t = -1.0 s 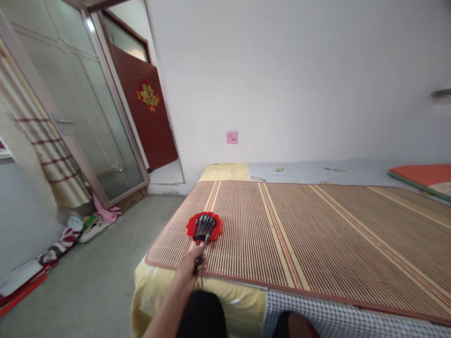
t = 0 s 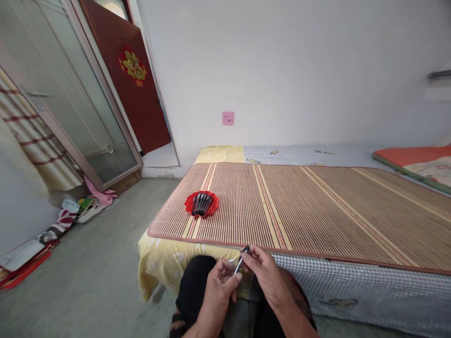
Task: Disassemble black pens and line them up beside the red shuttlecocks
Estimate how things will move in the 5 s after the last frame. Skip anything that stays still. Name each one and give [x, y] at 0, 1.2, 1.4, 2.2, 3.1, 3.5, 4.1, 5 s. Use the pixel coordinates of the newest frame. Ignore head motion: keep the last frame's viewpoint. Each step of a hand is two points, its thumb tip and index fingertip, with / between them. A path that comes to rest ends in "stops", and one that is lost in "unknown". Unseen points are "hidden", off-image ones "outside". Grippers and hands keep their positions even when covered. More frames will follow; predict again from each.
black pen: [239, 265] [239, 270] [239, 270] [240, 268] [243, 271] [230, 268] [223, 273] [227, 267]
black pen cap: hidden hidden hidden hidden [255, 246] [252, 251] [237, 236] [233, 208]
left hand: [243, 272]/[234, 273] [238, 268]/[241, 287] [245, 278]/[236, 278] [241, 271]/[241, 286] [242, 272]/[245, 284] [232, 263]/[234, 266] [225, 267]/[229, 272] [226, 266]/[230, 271]
right hand: [241, 253]/[243, 258] [241, 254]/[240, 258] [241, 254]/[242, 259] [243, 251]/[242, 256] [254, 245]/[250, 244] [253, 248]/[250, 245] [237, 235]/[237, 229] [237, 209]/[235, 205]

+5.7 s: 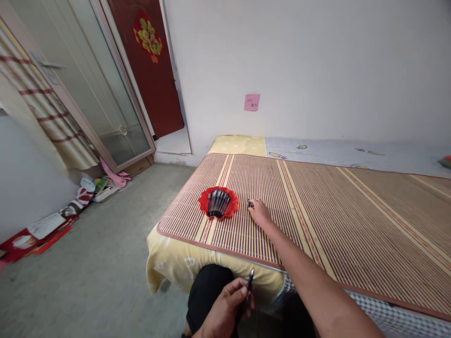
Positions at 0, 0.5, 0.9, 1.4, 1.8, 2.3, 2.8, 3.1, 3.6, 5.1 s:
black pen: [248, 287] [249, 289] [244, 289] [249, 303] [247, 308] [247, 305] [248, 305] [247, 305] [248, 305] [247, 317]
left hand: [249, 288]/[251, 292] [249, 287]/[251, 291] [247, 286]/[248, 287] [254, 304]/[250, 299] [250, 298]/[256, 308] [251, 298]/[248, 301] [250, 294]/[253, 306] [248, 292]/[255, 308] [249, 291]/[252, 305] [255, 299]/[256, 313]
right hand: [249, 208]/[248, 202] [250, 208]/[247, 200] [257, 252]/[253, 254] [252, 278]/[254, 284] [252, 280]/[254, 285] [249, 280]/[253, 285] [251, 280]/[247, 281] [251, 280]/[247, 279] [253, 281]/[248, 279] [268, 269]/[265, 264]

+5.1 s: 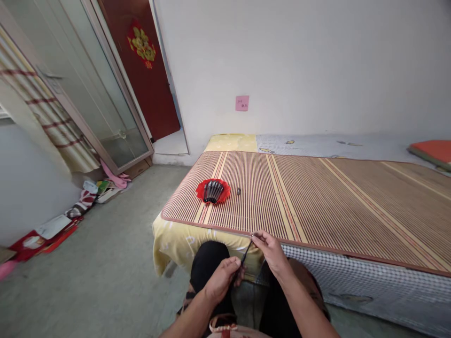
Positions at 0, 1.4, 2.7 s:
black pen: [236, 273] [233, 262] [232, 262]
thin pen refill with tip: [247, 250] [246, 251] [242, 259]
right hand: [252, 236]/[251, 235] [250, 237]/[248, 239] [239, 242]/[241, 246]

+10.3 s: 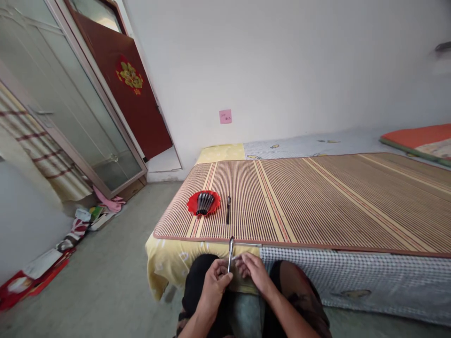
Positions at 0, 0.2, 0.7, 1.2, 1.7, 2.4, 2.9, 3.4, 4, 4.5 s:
black pen: [230, 256] [239, 266] [241, 272] [240, 272] [242, 278] [233, 269] [233, 266] [236, 267] [239, 268] [240, 270]
black pen cap: hidden hidden hidden hidden [253, 248] [238, 270] [240, 249] [238, 199] stops
left hand: [236, 272]/[230, 264] [243, 285]/[236, 275] [246, 286]/[237, 290] [246, 284]/[238, 285] [244, 284]/[240, 290] [239, 278]/[240, 282] [238, 273]/[241, 276] [237, 275]/[241, 279] [240, 278]/[244, 282] [240, 278]/[244, 283]
right hand: [241, 253]/[237, 259] [245, 250]/[242, 254] [240, 256]/[244, 260] [240, 257]/[243, 260] [253, 245]/[254, 248] [234, 268]/[241, 270] [239, 250]/[241, 246] [235, 201]/[237, 201] [240, 203]/[238, 202] [239, 206]/[236, 201]

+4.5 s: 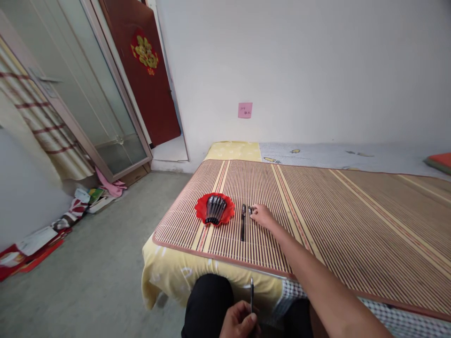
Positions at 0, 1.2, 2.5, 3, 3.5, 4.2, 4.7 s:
black pen: [252, 300] [253, 302] [253, 304] [258, 318] [259, 320] [258, 318] [257, 322]
left hand: [255, 314]/[256, 316] [256, 316]/[255, 319] [260, 317]/[258, 318] [270, 333]/[255, 329] [266, 328]/[252, 326] [259, 318]/[260, 336] [257, 315]/[257, 329]
right hand: [253, 216]/[249, 210] [248, 214]/[248, 211] [275, 265]/[270, 264] [263, 295]/[261, 295] [264, 298]/[265, 301] [263, 299]/[260, 300] [262, 302]/[258, 302]

